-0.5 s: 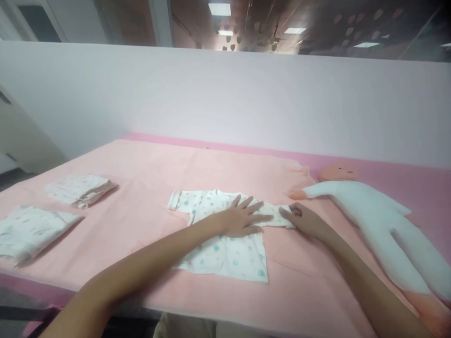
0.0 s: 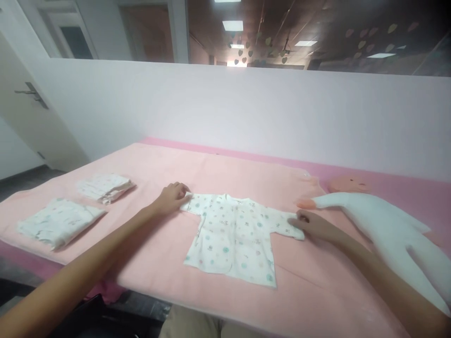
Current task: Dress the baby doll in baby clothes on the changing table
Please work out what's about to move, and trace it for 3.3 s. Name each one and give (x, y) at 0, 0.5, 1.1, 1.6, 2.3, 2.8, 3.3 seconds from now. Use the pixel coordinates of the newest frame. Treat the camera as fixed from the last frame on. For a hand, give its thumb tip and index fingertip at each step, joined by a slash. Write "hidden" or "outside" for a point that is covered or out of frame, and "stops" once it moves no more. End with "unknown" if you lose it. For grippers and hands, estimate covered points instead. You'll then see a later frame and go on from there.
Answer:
patterned white baby shirt: (234, 235) (224, 237) (229, 243) (232, 240) (228, 240) (213, 237) (217, 236)
left hand: (193, 196)/(190, 193) (200, 193)/(193, 194) (229, 189)/(232, 200) (223, 216)/(225, 217) (231, 210)/(236, 215) (223, 203)/(208, 209) (220, 238)/(227, 221)
right hand: (290, 220)/(302, 224) (230, 194)/(238, 194) (233, 208)/(240, 210) (246, 214)/(255, 209) (235, 211)/(238, 214) (218, 235)/(212, 230) (233, 226)/(233, 215)

